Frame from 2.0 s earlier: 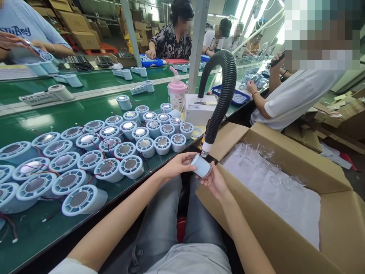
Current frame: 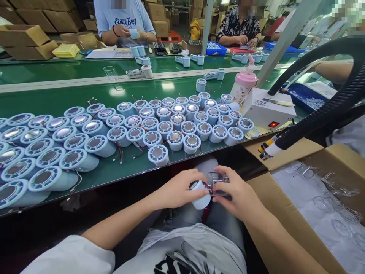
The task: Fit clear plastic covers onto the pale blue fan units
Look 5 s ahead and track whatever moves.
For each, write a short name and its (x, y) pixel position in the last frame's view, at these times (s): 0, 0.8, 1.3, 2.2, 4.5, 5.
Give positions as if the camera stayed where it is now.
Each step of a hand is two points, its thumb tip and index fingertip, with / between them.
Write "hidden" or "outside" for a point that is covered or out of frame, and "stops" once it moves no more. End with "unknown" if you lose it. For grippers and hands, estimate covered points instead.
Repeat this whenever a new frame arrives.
pale blue fan unit: (200, 195) (199, 188) (200, 194) (201, 198) hidden (147, 93)
clear plastic cover: (217, 183) (208, 189) (208, 195) (209, 199) hidden (148, 96)
left hand: (210, 193)/(210, 190) (203, 205)/(208, 174) (202, 220)/(211, 177) (199, 223)/(211, 182) unknown
right hand: (216, 194)/(212, 192) (213, 195)/(211, 192) (213, 206)/(212, 187) (215, 183)/(212, 189) unknown

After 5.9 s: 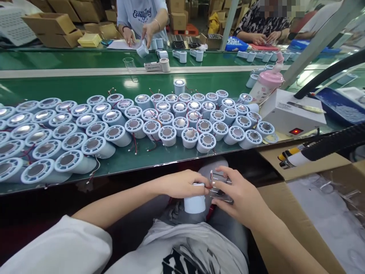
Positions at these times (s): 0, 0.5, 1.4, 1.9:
pale blue fan unit: (194, 199) (208, 187) (214, 190) (216, 191)
clear plastic cover: (220, 187) (220, 192) (223, 192) (224, 193)
left hand: (209, 195)/(208, 198) (215, 207)/(217, 177) (213, 214)/(224, 174) (214, 215)/(225, 175)
right hand: (217, 194)/(210, 186) (224, 185)/(226, 201) (225, 206)/(224, 186) (229, 196)/(225, 182)

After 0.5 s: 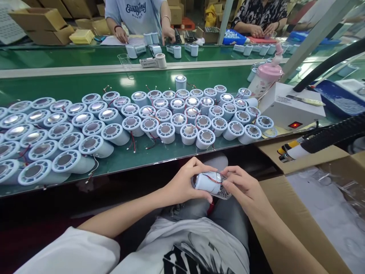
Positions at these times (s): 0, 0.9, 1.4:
pale blue fan unit: (208, 183) (214, 186) (215, 187)
left hand: (216, 202)/(217, 173) (213, 210)/(224, 169) (214, 210)/(225, 171)
right hand: (224, 181)/(226, 196) (225, 200)/(224, 181) (229, 191)/(225, 177)

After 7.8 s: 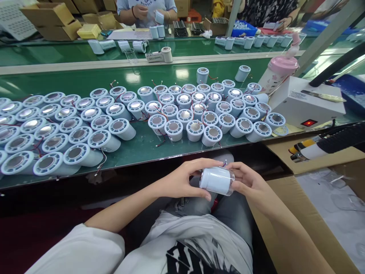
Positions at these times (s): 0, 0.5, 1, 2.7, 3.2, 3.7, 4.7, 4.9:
pale blue fan unit: (216, 180) (217, 180) (217, 181) (171, 57) (190, 74) stops
pale blue fan unit: (157, 124) (157, 124) (157, 124) (157, 124) (154, 126) (164, 167) (213, 174) (213, 177)
clear plastic cover: (224, 182) (226, 183) (226, 183) (171, 61) (190, 77) stops
clear plastic cover: hidden hidden hidden hidden hidden (229, 197) (221, 176) (222, 179)
left hand: (212, 206)/(224, 165) (212, 206)/(225, 166) (215, 202)/(225, 170) (182, 57)/(180, 58) (140, 139)/(163, 124) (167, 147)/(171, 158) (215, 192)/(218, 161) (215, 194)/(219, 162)
right hand: (228, 182)/(224, 171) (230, 166)/(223, 177) (230, 164)/(217, 188) unknown

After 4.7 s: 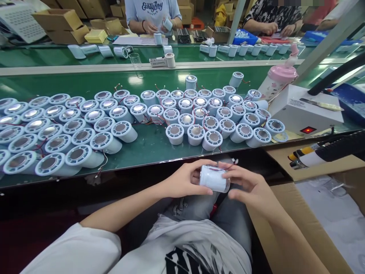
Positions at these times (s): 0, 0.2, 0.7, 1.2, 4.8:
pale blue fan unit: (213, 179) (213, 182) (216, 185) (218, 184) (182, 77)
pale blue fan unit: (175, 134) (175, 134) (175, 134) (175, 134) (190, 187)
clear plastic cover: (221, 181) (222, 184) (224, 188) (227, 186) (183, 80)
left hand: (215, 197)/(218, 166) (215, 199)/(219, 166) (213, 207)/(224, 168) (213, 206)/(226, 169) (197, 167)/(199, 175)
right hand: (224, 188)/(222, 180) (224, 197)/(221, 181) (228, 193)/(225, 176) (231, 178)/(225, 176) (227, 195)/(216, 177)

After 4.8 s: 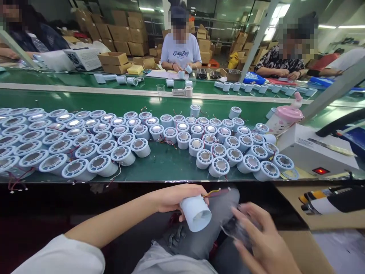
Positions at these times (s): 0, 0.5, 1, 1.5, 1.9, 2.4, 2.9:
pale blue fan unit: (196, 212) (214, 203) (218, 206) (220, 211) (221, 212) (221, 214) (223, 216)
clear plastic cover: (236, 228) (226, 212) (227, 210) (229, 216) (230, 217) (230, 218) (233, 220)
left hand: (205, 192)/(206, 201) (220, 228)/(222, 196) (220, 222)/(225, 191) (217, 240)/(230, 194) (216, 241)/(231, 196) (215, 241)/(231, 198) (215, 242)/(235, 202)
right hand: (234, 231)/(223, 206) (227, 211)/(228, 222) (227, 225)/(225, 204) (229, 232)/(231, 207) (233, 225)/(231, 205) (236, 208)/(230, 207) (237, 197)/(226, 224)

